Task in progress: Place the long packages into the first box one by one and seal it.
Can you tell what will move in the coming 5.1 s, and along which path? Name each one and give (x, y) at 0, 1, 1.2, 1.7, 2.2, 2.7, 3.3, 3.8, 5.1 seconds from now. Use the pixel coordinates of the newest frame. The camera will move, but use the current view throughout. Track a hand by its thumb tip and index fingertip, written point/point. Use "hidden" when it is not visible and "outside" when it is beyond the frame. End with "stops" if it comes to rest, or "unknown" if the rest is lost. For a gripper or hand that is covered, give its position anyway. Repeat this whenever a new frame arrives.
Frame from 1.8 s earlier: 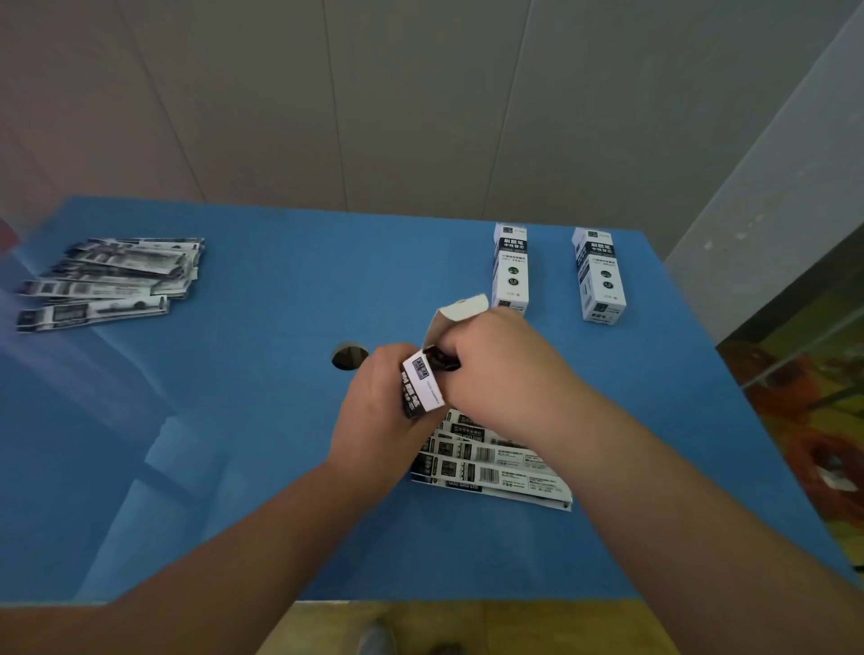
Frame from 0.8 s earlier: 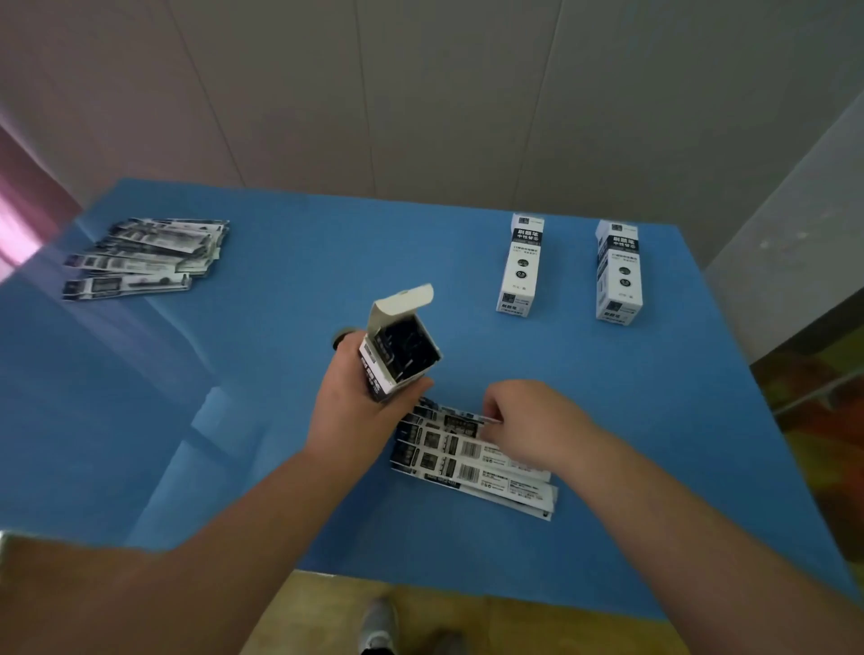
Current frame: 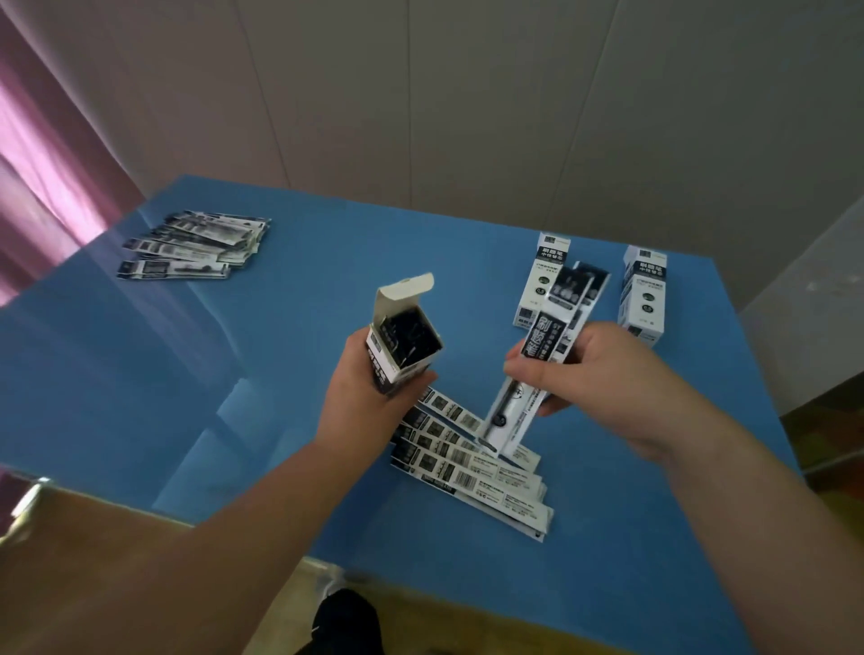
pair of long pen refill packets: (543, 358) (463, 280) (443, 311) (409, 310) (408, 328) hidden hidden hidden hidden
pair of long pen refill packets: (473, 448) (473, 448) (473, 448) (473, 448) (473, 448) (473, 448) (472, 430) (507, 413) (528, 388)
left hand: (433, 372)/(397, 331) (435, 381)/(411, 340) (438, 379)/(420, 347) (423, 366)/(407, 340) (430, 375)/(413, 357) (424, 367)/(391, 327) (428, 373)/(397, 335) stops
right hand: (504, 361)/(506, 359) (412, 299)/(420, 308) (388, 325)/(409, 320) (381, 329)/(402, 324) (398, 347)/(417, 367) (465, 314)/(466, 296) (482, 435)/(488, 422) (485, 428)/(504, 416) (502, 392)/(513, 393)

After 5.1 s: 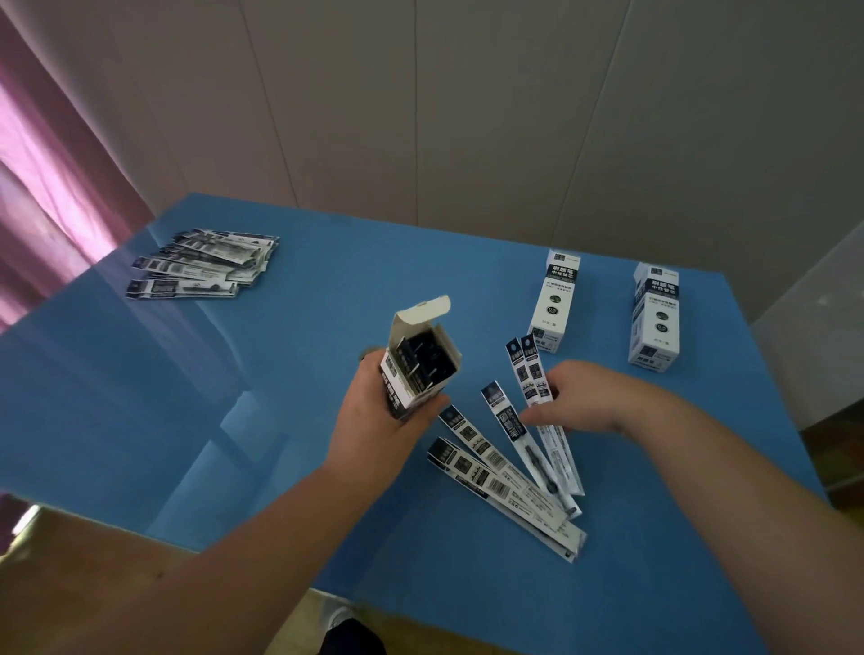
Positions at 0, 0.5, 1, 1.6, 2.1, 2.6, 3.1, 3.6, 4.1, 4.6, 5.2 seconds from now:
white and black pen refill box: (417, 367) (419, 363) (415, 367) (406, 372) (414, 378) (419, 375) (423, 374) (427, 379) (421, 366) (405, 354) (381, 340)
pair of long pen refill packets: (544, 412) (563, 365) (551, 277) (496, 308) (455, 326) (450, 328) (448, 333) (440, 354) hidden hidden hidden
left hand: (445, 397)/(413, 359) (446, 396)/(415, 356) (448, 393)/(426, 355) (445, 395)/(417, 348) (446, 397)/(425, 367) (452, 394)/(430, 365) (454, 392)/(431, 368) (448, 400)/(428, 375) (450, 390)/(433, 354) (422, 371)/(386, 300) (378, 327)/(394, 301)
right hand: (517, 416)/(527, 417) (536, 364)/(554, 374) (501, 276)/(502, 307) (451, 313)/(459, 329) (407, 347)/(438, 339) (426, 336)/(434, 328) (432, 346)/(440, 344) (430, 368)/(433, 380) (415, 375)/(423, 321) (408, 354)/(426, 314) (398, 309)/(402, 307)

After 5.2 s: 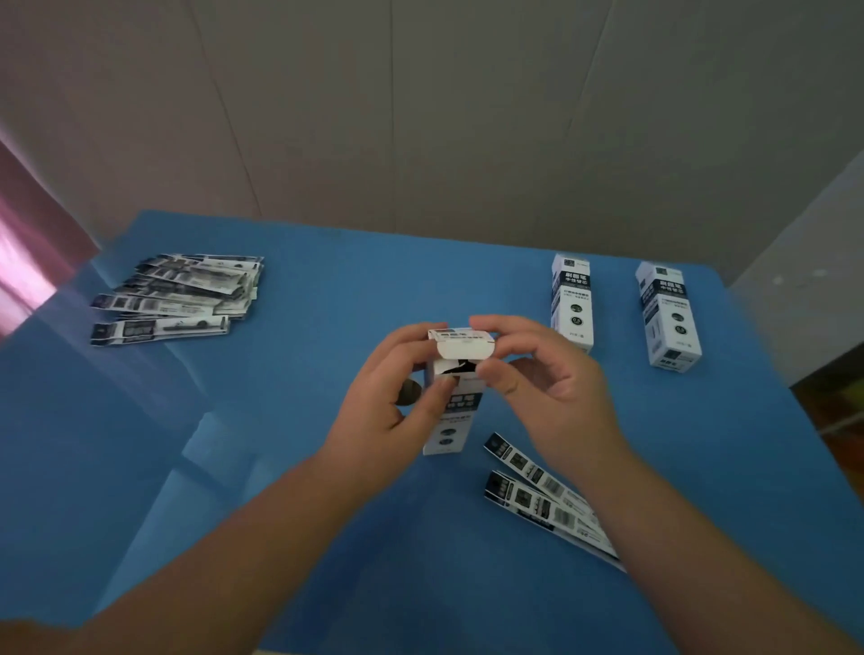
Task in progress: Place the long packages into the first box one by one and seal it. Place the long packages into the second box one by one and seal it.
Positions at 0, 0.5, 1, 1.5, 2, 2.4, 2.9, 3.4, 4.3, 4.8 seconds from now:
white and black pen refill box: (455, 392) (450, 390) (462, 393) (464, 396) (460, 398) (453, 389) (497, 292) (475, 253) stops
left hand: (442, 374)/(455, 343) (436, 353)/(435, 328) (438, 358)/(450, 358) (436, 356)/(461, 352) (440, 366)/(458, 363) (435, 436)/(444, 385) (479, 335)/(477, 303) (462, 297)/(462, 269) (600, 340)/(550, 293) (578, 313)/(548, 291)
right hand: (479, 359)/(483, 356) (486, 352)/(497, 357) (483, 356)/(478, 355) (484, 349)/(492, 366) (477, 378)/(469, 366) (460, 424)/(459, 384) (499, 327)/(501, 327) (480, 292)/(485, 296) (682, 386)/(697, 352) (703, 415)/(712, 382)

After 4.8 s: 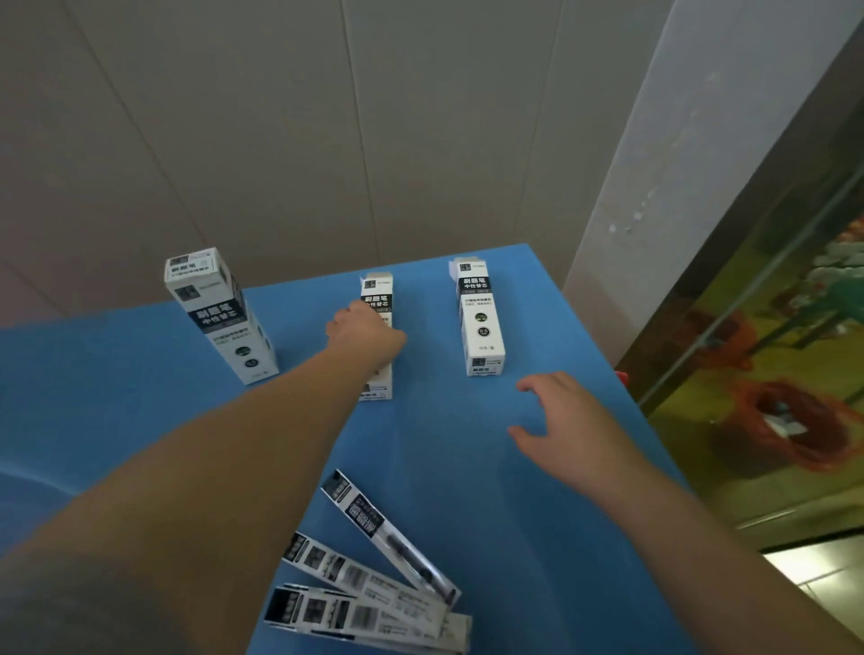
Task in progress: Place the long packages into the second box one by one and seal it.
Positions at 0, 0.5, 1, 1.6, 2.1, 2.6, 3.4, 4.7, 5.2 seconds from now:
white and black pen refill box: (377, 336) (333, 361) (158, 514) (120, 554) (132, 561) (123, 596) (128, 568) (119, 569) (114, 573)
pair of long pen refill packets: (378, 559) (378, 559) (366, 536) (369, 508) (322, 469) (164, 442) (179, 498) hidden hidden
pair of long pen refill packets: (367, 620) (367, 620) (367, 620) (367, 620) (367, 620) (367, 620) (367, 620) (364, 610) (328, 571)
left hand: (391, 337)/(359, 319) (372, 362)/(335, 322) (210, 542)/(142, 491) (192, 585)/(109, 541) (202, 597)/(126, 538) (204, 608)/(131, 544) (210, 602)/(131, 543) (200, 600)/(135, 536) (186, 609)/(136, 530)
right hand: (510, 426)/(517, 383) (416, 455)/(425, 412) (335, 613)/(370, 538) (332, 546)/(360, 552) (103, 605)/(209, 541) outside/(5, 613) (42, 619)/outside (360, 630)/(379, 623) (280, 592)/(302, 578)

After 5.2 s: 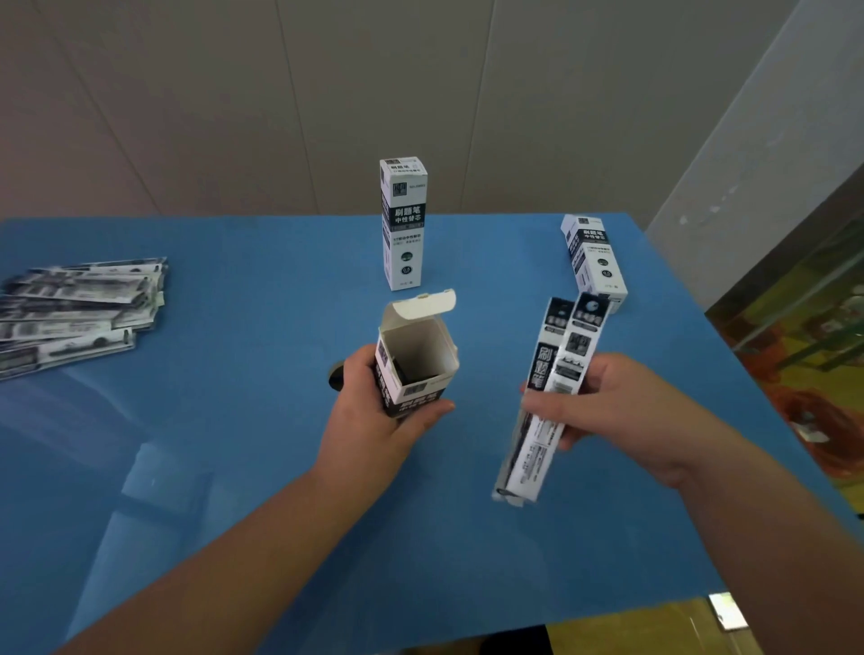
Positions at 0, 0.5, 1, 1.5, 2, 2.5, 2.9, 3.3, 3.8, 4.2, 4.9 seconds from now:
white and black pen refill box: (414, 365) (421, 370) (429, 374) (428, 375) (436, 360) (529, 311) (532, 303) (529, 312) stops
pair of long pen refill packets: (551, 400) (608, 285) (523, 298) (486, 312) (446, 349) hidden hidden hidden hidden hidden hidden
left hand: (449, 407)/(396, 353) (459, 407)/(407, 349) (459, 411)/(417, 346) (461, 413)/(414, 350) (476, 399)/(419, 343) (526, 362)/(509, 309) (528, 347)/(521, 305) (499, 371)/(459, 308) (410, 372)/(385, 310) (359, 403)/(318, 335) (113, 434)/(79, 361)
right hand: (520, 405)/(525, 405) (573, 273)/(555, 281) (457, 341)/(448, 329) (445, 343)/(421, 330) (448, 348)/(445, 339) (547, 312)/(562, 228) (539, 335)/(533, 298) (546, 375)/(556, 334) (496, 386)/(500, 338) (465, 405)/(469, 343) (280, 406)/(295, 343)

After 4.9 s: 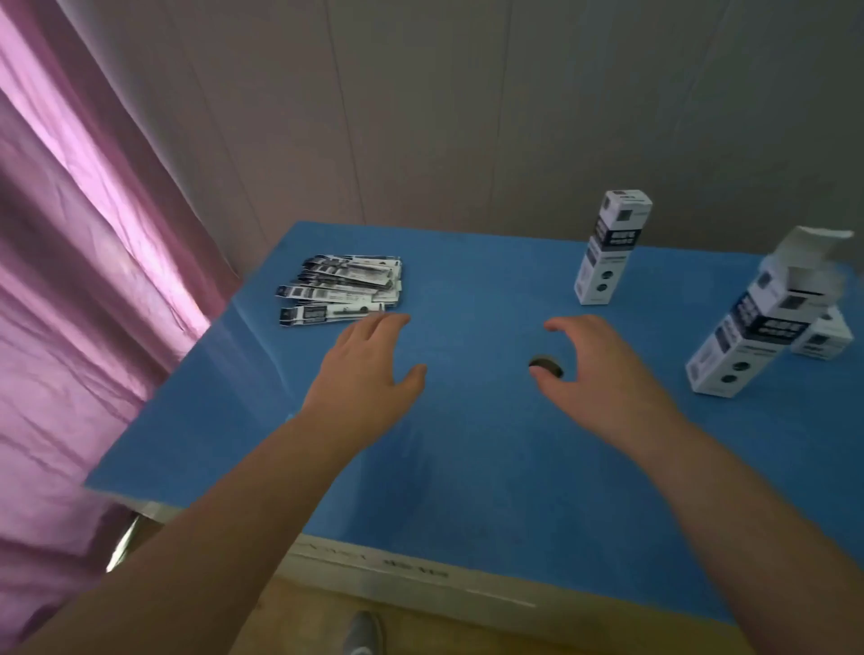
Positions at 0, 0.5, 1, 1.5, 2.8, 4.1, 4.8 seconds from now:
bundle of long pen refill packets: (337, 297) (337, 297) (351, 292) (359, 285) (353, 298) (468, 327) (714, 427)
left hand: (420, 363)/(402, 310) (318, 334)/(320, 283) (335, 318)/(352, 265) (341, 300)/(357, 279) (332, 302)/(341, 296) (465, 342)/(450, 345) (723, 444)/(717, 427)
right hand: (534, 367)/(546, 323) (409, 328)/(428, 297) (394, 320)/(412, 292) (404, 315)/(422, 290) (405, 334)/(423, 307) (610, 418)/(617, 376) outside

